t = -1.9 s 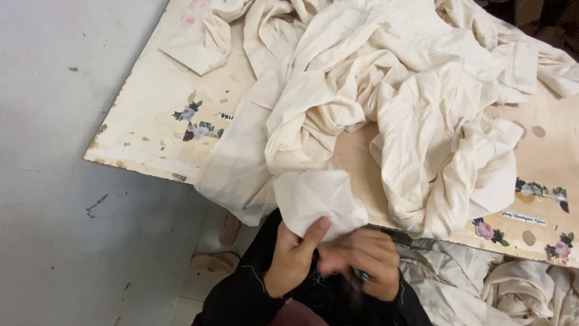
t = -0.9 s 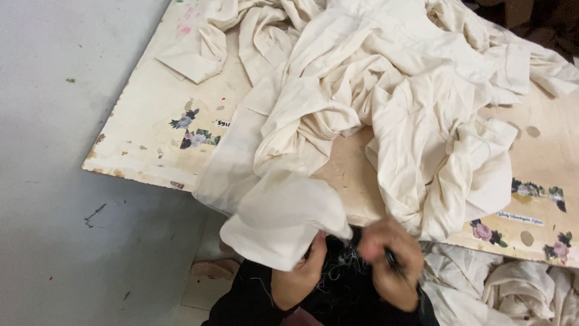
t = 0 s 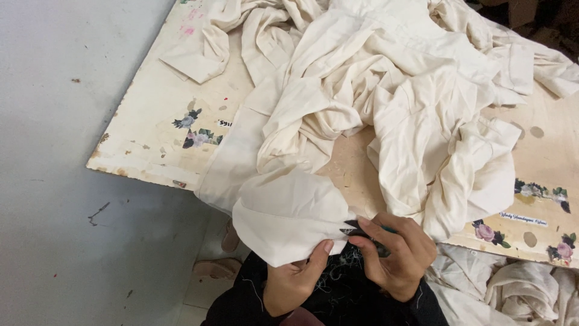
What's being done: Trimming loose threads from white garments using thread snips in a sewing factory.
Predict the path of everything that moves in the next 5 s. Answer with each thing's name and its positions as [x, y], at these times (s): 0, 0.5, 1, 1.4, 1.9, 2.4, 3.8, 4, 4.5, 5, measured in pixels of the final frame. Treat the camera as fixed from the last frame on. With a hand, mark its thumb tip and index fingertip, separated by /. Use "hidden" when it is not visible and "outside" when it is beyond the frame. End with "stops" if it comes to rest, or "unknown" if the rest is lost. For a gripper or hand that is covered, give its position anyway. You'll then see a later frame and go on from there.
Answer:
black and teal thread snips: [366, 234] [369, 242] [382, 226] [364, 230] [382, 219] [406, 226] [387, 240] [407, 230] [450, 208] [431, 202]
left hand: [333, 247]/[327, 235] [332, 245]/[319, 213] [326, 241]/[306, 206] [332, 251]/[320, 221] [289, 204]/[280, 172] [320, 214]/[321, 188] [353, 236]/[360, 207] [363, 242]/[355, 195] [350, 226]/[365, 223] [344, 230]/[351, 197]
right hand: [354, 233]/[364, 224] [351, 232]/[350, 231] [365, 238]/[389, 204] [354, 227]/[363, 220] [367, 205]/[366, 203] [381, 203]/[384, 195] [359, 272]/[390, 210] [390, 217]/[385, 207] [427, 206]/[406, 207] [430, 188]/[411, 173]

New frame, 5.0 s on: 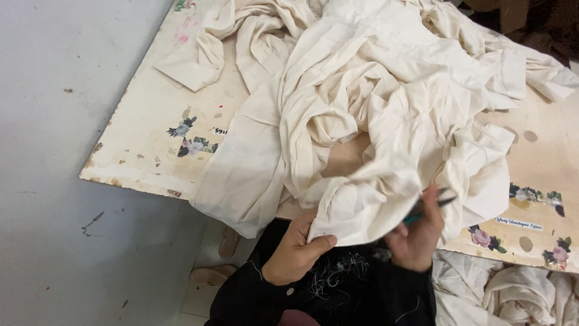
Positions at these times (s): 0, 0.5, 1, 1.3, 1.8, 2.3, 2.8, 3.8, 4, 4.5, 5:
cream-white long-sleeved shirt: [360, 122] [361, 121] [359, 123] [360, 124] [359, 125] [360, 124] [361, 124] [360, 125] [360, 126] [365, 131] [370, 133]
black and teal thread snips: [425, 210] [429, 232] [401, 217] [378, 257] [386, 263] outside [373, 265] [364, 250] [392, 259] [382, 224] [418, 202]
left hand: [338, 240]/[345, 206] [333, 220]/[326, 200] [336, 241]/[338, 252] [338, 250]/[353, 249] [336, 240]/[336, 247] [333, 244]/[327, 253] [329, 251]/[335, 254] [334, 246]/[330, 260] [331, 249]/[331, 265] [305, 214]/[288, 218] [301, 207]/[300, 198]
right hand: [423, 196]/[405, 181] [416, 221]/[387, 220] [374, 198]/[378, 184] [348, 235]/[346, 225] [353, 244]/[350, 236] outside/[394, 319] [362, 270]/[364, 250] [357, 248]/[363, 244] [391, 250]/[400, 244] [347, 229]/[352, 209] [399, 192]/[405, 187]

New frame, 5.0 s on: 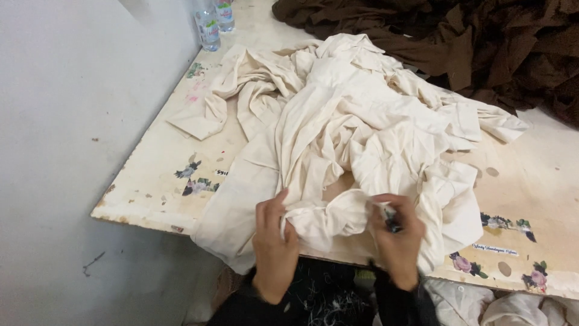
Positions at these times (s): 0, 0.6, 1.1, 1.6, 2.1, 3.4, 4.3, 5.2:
black and teal thread snips: [391, 219] [397, 227] [366, 251] [335, 270] [383, 264] [366, 267] [373, 254] [385, 249]
left hand: [292, 227]/[292, 218] [319, 266]/[346, 271] [319, 245]/[335, 230] [302, 212]/[306, 214] [271, 265]/[281, 261] [324, 258]/[329, 250] [293, 228]/[296, 233] [332, 252]/[329, 258]
right hand: [375, 212]/[379, 207] [365, 215]/[371, 211] [348, 239]/[339, 231] [315, 265]/[311, 239] [372, 261]/[352, 249] [339, 252]/[333, 248] [347, 252]/[352, 211] [359, 236]/[359, 230]

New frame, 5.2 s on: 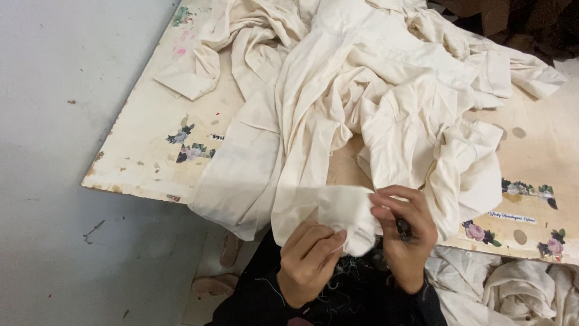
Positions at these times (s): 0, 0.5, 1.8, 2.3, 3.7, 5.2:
cream-white long-sleeved shirt: [353, 125] [355, 125] [349, 124] [360, 119] [326, 152] [343, 116]
black and teal thread snips: [404, 228] [390, 241] [398, 213] [409, 202] [452, 124] [465, 93]
left hand: [343, 232]/[341, 239] [343, 237]/[343, 237] [332, 222]/[333, 234] [260, 171]/[237, 150] [423, 154]/[415, 134] [403, 29]/[383, 50]
right hand: [373, 213]/[374, 207] [377, 213]/[364, 221] [374, 202]/[361, 202] [376, 190]/[377, 169] [435, 126]/[430, 115] [415, 94]/[433, 57]

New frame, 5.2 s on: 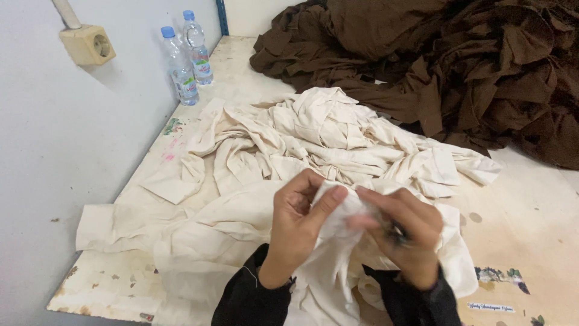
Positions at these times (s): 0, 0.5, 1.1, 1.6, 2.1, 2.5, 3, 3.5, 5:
black and teal thread snips: [398, 232] [403, 236] [390, 240] [391, 211] [382, 213] [404, 212] [419, 193] [377, 203] [379, 204]
left hand: [340, 188]/[328, 201] [347, 193]/[332, 206] [348, 192]/[334, 205] [339, 189]/[325, 205] [337, 187]/[323, 202] [346, 195]/[334, 208] [357, 201]/[355, 194] [359, 206]/[368, 201] [323, 173]/[328, 176]
right hand: [360, 231]/[369, 200] [373, 223]/[380, 202] [378, 201]/[372, 205] [375, 218]/[387, 200] [368, 217]/[378, 207] [375, 214]/[370, 193] [394, 195]/[422, 162] [377, 200]/[381, 196] [345, 198]/[351, 180]

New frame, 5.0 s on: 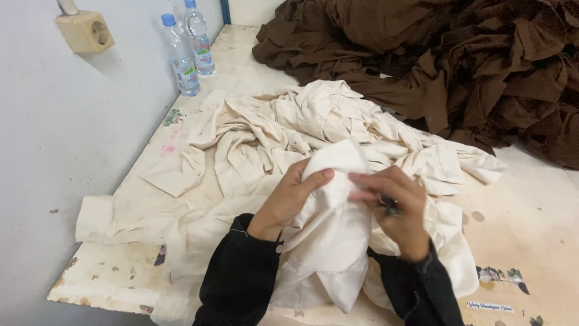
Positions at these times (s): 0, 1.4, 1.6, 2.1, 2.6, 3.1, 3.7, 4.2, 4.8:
black and teal thread snips: [389, 205] [367, 188] [374, 193] [407, 205] [401, 184] [406, 227] [368, 206] [361, 209] [374, 238]
left hand: [331, 171]/[336, 174] [320, 168]/[324, 172] [322, 169]/[326, 173] [343, 182]/[347, 169] [339, 179]/[329, 182] [347, 193]/[329, 200] [345, 185]/[337, 191] [333, 180]/[326, 185] [333, 175]/[326, 184]
right hand: [353, 198]/[360, 180] [360, 191]/[364, 184] [370, 195]/[375, 187] [387, 198]/[383, 184] [372, 162]/[374, 164] [376, 207]/[372, 219] [350, 209]/[353, 193] [351, 209]/[352, 199] [346, 234]/[354, 230]

